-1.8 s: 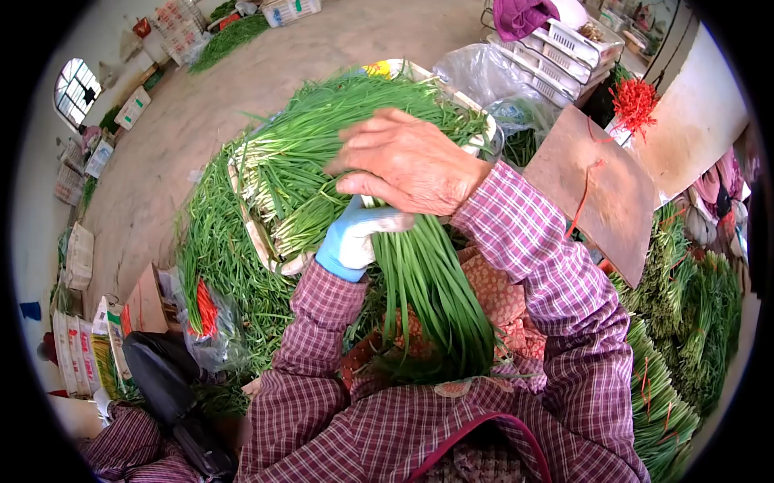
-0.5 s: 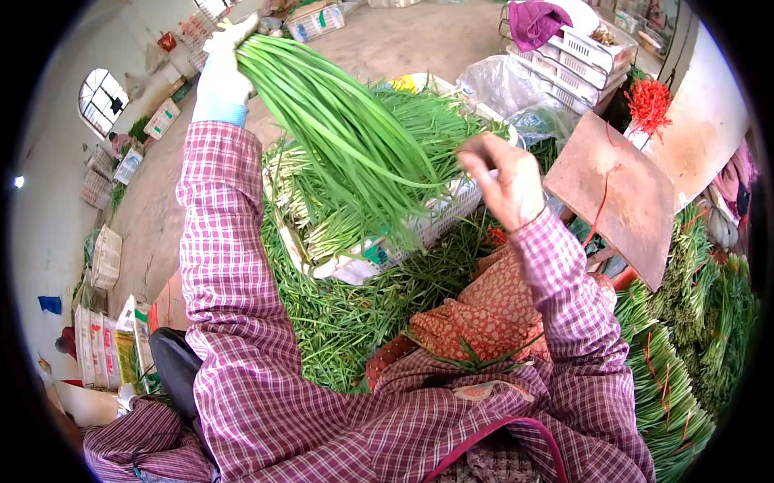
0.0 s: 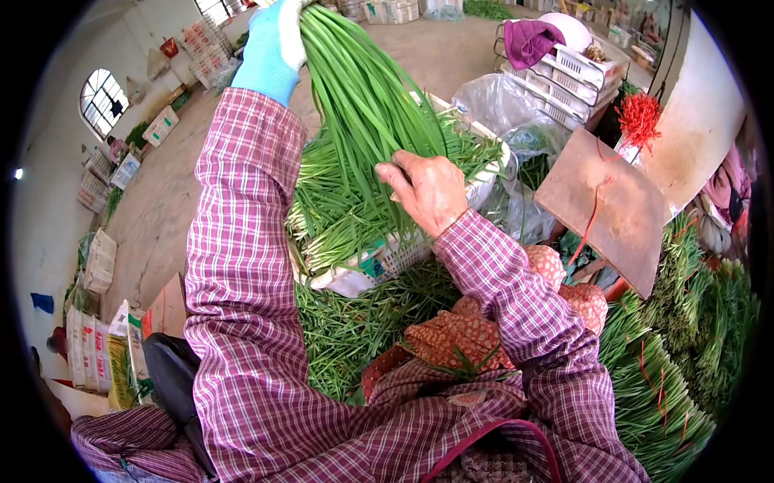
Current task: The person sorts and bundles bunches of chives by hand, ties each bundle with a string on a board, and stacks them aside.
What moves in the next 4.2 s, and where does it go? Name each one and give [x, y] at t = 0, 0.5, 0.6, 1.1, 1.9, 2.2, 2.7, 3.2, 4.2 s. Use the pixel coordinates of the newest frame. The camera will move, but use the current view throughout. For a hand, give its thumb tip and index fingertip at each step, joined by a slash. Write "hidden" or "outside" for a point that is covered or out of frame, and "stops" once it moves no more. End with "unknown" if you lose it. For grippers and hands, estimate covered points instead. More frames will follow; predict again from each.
bunch of green chives: [366, 103] [305, 101] [345, 153] [415, 243] [681, 135] [646, 201] [610, 203] [612, 209] [612, 209]
left hand: outside [461, 103]/[463, 100] [481, 179]/[484, 176] [515, 276]/[517, 274] [669, 91]/[667, 74] [618, 159]/[625, 161] [566, 160]/[550, 153] [308, 252]/[303, 243] [335, 269]/[311, 238]
right hand: [380, 170]/[395, 175] [458, 200]/[465, 200] [491, 202]/[493, 201] [497, 217]/[496, 209] [658, 130]/[683, 100] [634, 210]/[646, 179] [604, 216]/[619, 189] [420, 233]/[407, 185] [389, 162]/[390, 160]

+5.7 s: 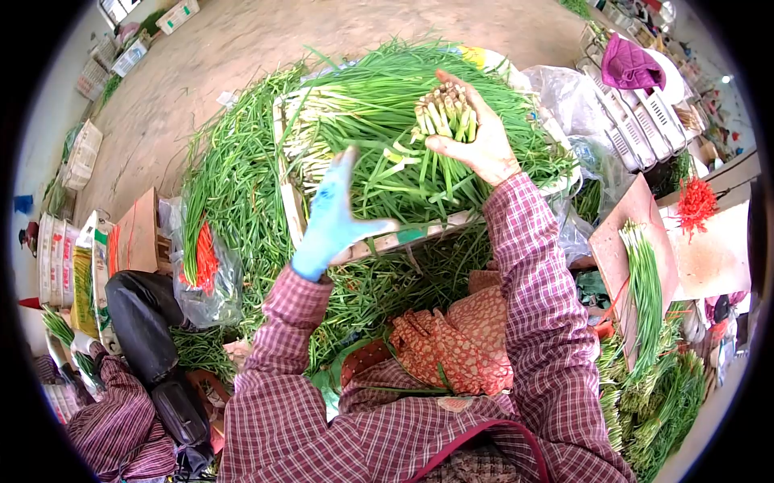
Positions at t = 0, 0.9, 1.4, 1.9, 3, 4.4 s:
bunch of green chives: [441, 151] [487, 138] [506, 138] [508, 138] [546, 231] [533, 264]
left hand: [395, 226]/[349, 147] [489, 182]/[441, 109] [393, 166]/[397, 136] [502, 210]/[475, 182] [372, 139]/[386, 110] [362, 223]/[378, 208]
right hand: [424, 144]/[440, 76] [474, 110]/[508, 64] [513, 92]/[543, 62] [511, 91]/[541, 62] [620, 216]/[629, 123] [633, 233]/[615, 179]

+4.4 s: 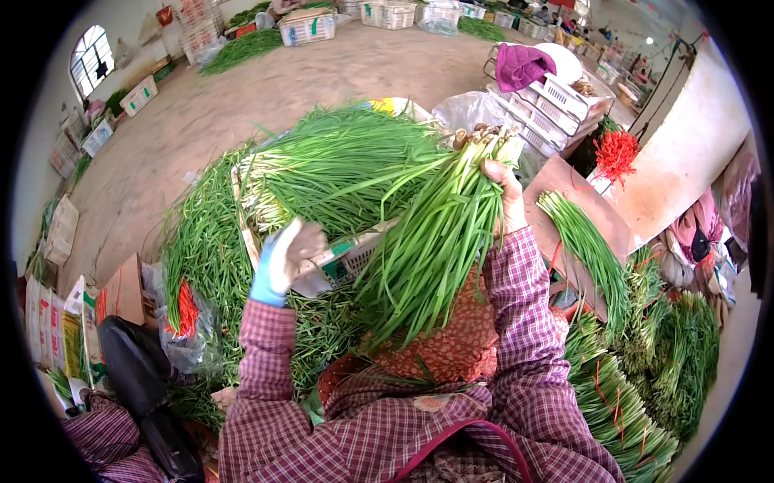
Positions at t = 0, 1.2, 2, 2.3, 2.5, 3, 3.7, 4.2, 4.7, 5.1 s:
bunch of green chives: [441, 235] [374, 250] [338, 241] [343, 238] [341, 240] [350, 262] [335, 256] [336, 264] stops
left hand: [295, 220]/[311, 220] [365, 293]/[388, 282] [349, 288]/[355, 274] [349, 297]/[347, 270] [346, 302]/[347, 281] [335, 325]/[342, 300] [335, 317]/[336, 297] [331, 324]/[330, 301] [330, 331]/[333, 302] [331, 332]/[333, 304]
right hand: [487, 164]/[468, 140] [403, 183]/[392, 182] [375, 281]/[384, 250] [358, 226]/[401, 173] [377, 224]/[392, 197] [446, 179]/[445, 178] [376, 232]/[398, 215] [443, 191]/[449, 194] [377, 220]/[379, 213] [415, 204]/[431, 205]

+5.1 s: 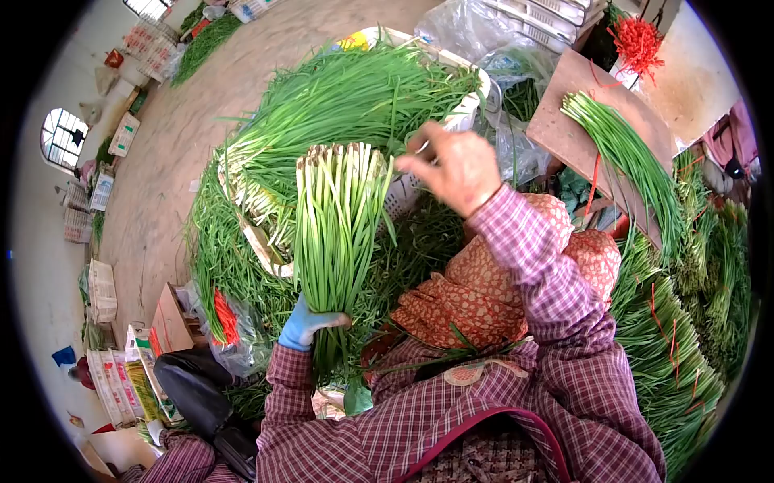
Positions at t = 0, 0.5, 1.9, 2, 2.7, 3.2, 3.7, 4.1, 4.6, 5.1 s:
bunch of green chives: [336, 245] [331, 243] [323, 259] [314, 259] [325, 255] [324, 253] [330, 249] [304, 255] [306, 245] [315, 243]
left hand: [346, 322]/[345, 287] [342, 323]/[347, 297] [319, 340]/[339, 319] [318, 341]/[339, 321] [329, 335]/[339, 317] [328, 331]/[336, 309] [330, 331]/[342, 308] [316, 329]/[328, 308] [321, 327]/[337, 303] [332, 326]/[342, 302]
right hand: [394, 159]/[420, 150] [404, 148]/[415, 143] [435, 137]/[440, 131] [451, 137]/[458, 129] [383, 177]/[379, 151] [413, 154]/[413, 143] [396, 169]/[391, 160] [530, 94]/[532, 89] [361, 206]/[363, 191] [358, 219]/[370, 200]

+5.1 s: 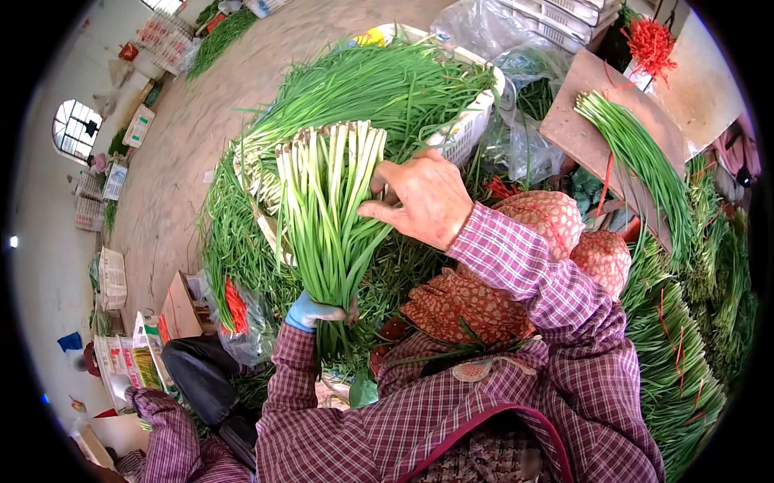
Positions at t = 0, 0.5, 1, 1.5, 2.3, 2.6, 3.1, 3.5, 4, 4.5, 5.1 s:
bunch of green chives: [328, 232] [332, 229] [330, 232] [341, 216] [326, 219] [327, 224] [326, 225] [330, 225] [332, 230] [289, 232] [304, 226]
left hand: [341, 314]/[353, 292] [344, 305]/[350, 282] [342, 301]/[336, 264] [341, 275]/[324, 235] [305, 257]/[298, 203] [307, 260]/[307, 202] [312, 244]/[305, 198] [309, 245]/[308, 199] [289, 257]/[306, 210] [255, 272]/[259, 222] [266, 263]/[272, 211]
right hand: [372, 208]/[383, 190] [395, 206]/[405, 197] [496, 180]/[501, 172] [367, 187]/[391, 179] [395, 173]/[378, 152] [392, 191]/[382, 176] [405, 200]/[402, 183] [418, 221]/[418, 204] [460, 215]/[463, 198] [493, 170]/[493, 157] [388, 201]/[392, 189]

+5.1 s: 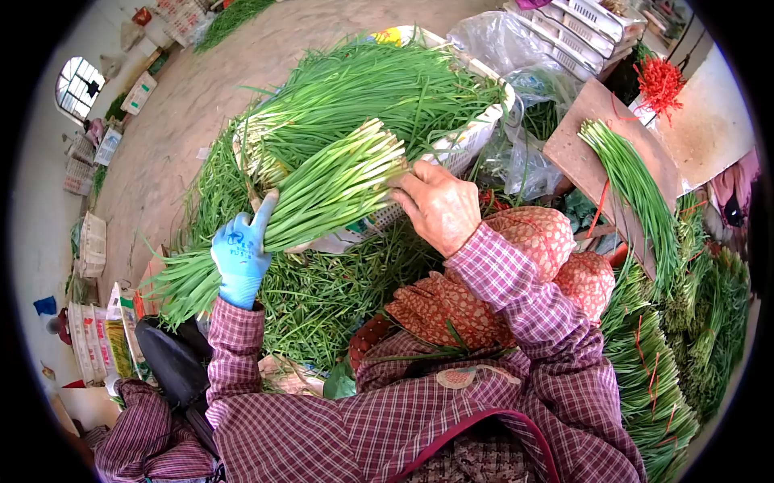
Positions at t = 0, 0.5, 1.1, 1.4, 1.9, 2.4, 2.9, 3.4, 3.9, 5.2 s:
bunch of green chives: [302, 211] [312, 204] [319, 209] [314, 213] [322, 214] [324, 210] [331, 215] [328, 219] [332, 215] [329, 221]
left hand: [258, 245]/[274, 192] [269, 244]/[280, 187] [270, 239]/[291, 187] [263, 245]/[287, 193] [266, 242]/[293, 192] [272, 241]/[297, 191] [278, 240]/[310, 192] [275, 245]/[304, 198] [275, 239]/[311, 194] [270, 243]/[305, 198]
right hand: [396, 196]/[401, 185] [409, 167]/[418, 172] [392, 170]/[408, 160] [466, 152]/[479, 154] [422, 161]/[424, 154] [407, 160]/[421, 144] [397, 167]/[423, 152] [451, 156]/[461, 148] [419, 166]/[431, 163] [462, 146]/[466, 132]

